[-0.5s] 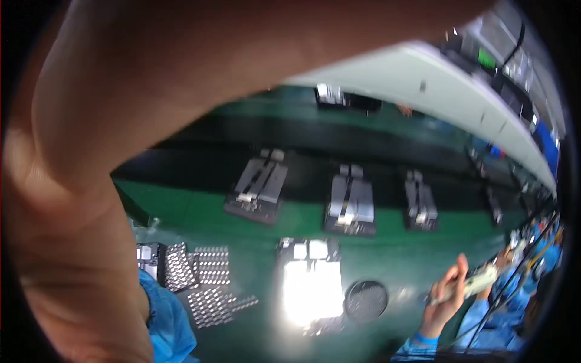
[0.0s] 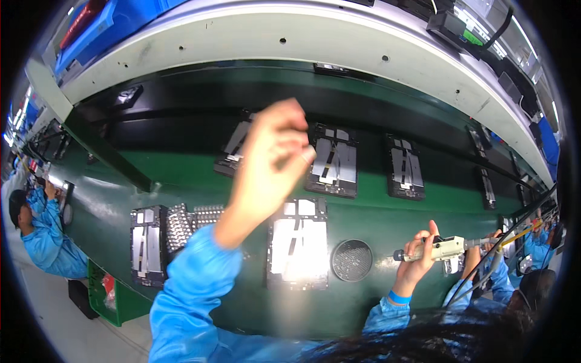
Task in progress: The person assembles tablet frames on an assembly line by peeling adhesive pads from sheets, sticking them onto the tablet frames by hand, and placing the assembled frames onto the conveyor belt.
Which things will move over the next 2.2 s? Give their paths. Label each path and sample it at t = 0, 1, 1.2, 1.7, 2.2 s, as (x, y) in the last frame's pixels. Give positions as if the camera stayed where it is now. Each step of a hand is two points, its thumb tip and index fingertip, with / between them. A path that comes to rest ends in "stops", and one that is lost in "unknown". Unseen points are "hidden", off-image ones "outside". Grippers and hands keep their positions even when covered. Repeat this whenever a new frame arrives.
black tablet frame with silver panels: (333, 162) (285, 161) (150, 222) (137, 250) (147, 243)
cream electric screwdriver: (441, 249) hidden hidden (453, 250) (437, 258)
left hand: (313, 155)/(297, 109) (243, 183)/(246, 168) (130, 256)/(131, 239) (123, 284)/(121, 273) (239, 266)/(234, 248)
right hand: (433, 238)/(433, 222) (437, 240)/(438, 227) (436, 235)/(436, 226) (447, 238)/(443, 227) (440, 248)/(426, 243)

